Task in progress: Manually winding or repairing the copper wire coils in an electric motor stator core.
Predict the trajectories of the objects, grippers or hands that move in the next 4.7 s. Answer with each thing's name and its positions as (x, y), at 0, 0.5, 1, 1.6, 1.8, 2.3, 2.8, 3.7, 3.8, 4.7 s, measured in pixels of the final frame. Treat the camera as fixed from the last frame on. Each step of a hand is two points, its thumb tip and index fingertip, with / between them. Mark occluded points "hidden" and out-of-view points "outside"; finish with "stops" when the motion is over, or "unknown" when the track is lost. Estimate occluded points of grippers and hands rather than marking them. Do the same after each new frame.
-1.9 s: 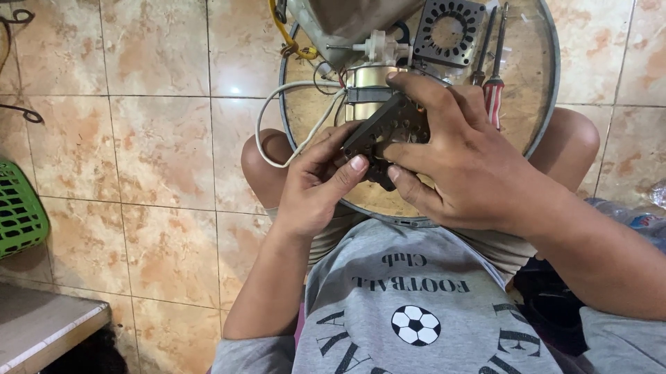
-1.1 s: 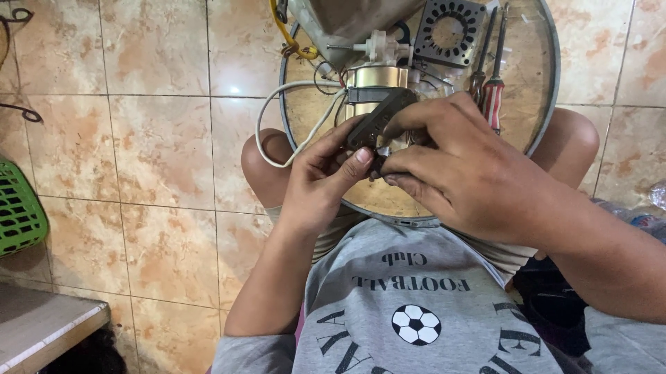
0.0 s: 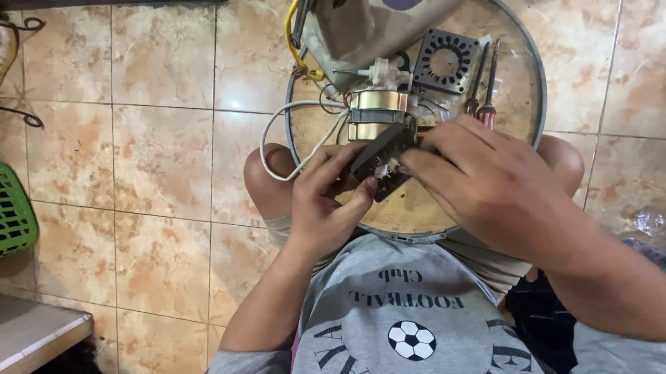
dark square slotted stator core: (387, 163) (378, 158) (379, 159) (381, 162) (380, 163) (379, 163) (378, 165) (373, 157) stops
left hand: (370, 186)/(368, 147) (362, 176)/(358, 141) (361, 180)/(361, 142) (353, 177)/(358, 143) (362, 188)/(359, 145) (366, 187)/(361, 146) (358, 187)/(359, 146) (346, 176)/(343, 137) stops
right hand: (419, 165)/(409, 150) (415, 183)/(389, 161) (404, 191)/(378, 158) (406, 191)/(382, 159) (399, 191)/(379, 158) (404, 168)/(385, 153) (402, 168)/(381, 152) (401, 179)/(372, 174) (398, 181)/(369, 176) (398, 186)/(371, 164)

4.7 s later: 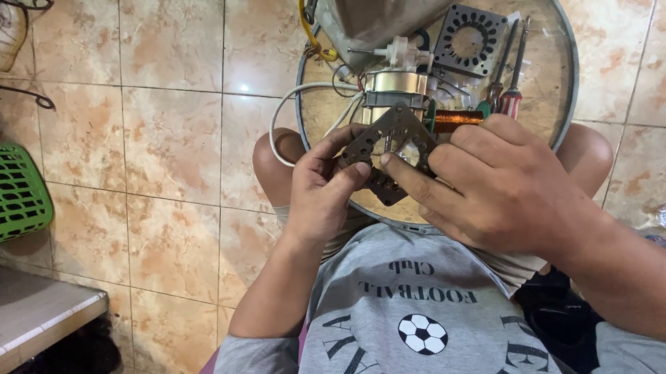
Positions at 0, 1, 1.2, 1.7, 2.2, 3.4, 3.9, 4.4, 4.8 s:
left hand: (362, 172)/(362, 129) (373, 168)/(379, 134) (373, 168)/(379, 134) (378, 179)/(372, 132) (372, 172)/(373, 135) (373, 167)/(379, 132) stops
right hand: (416, 182)/(388, 158) (423, 181)/(401, 154) (422, 181)/(398, 152) (421, 184)/(399, 148) (422, 166)/(397, 149) (421, 167)/(404, 147) (419, 179)/(405, 156) (438, 161)/(415, 142) (440, 174)/(408, 141)

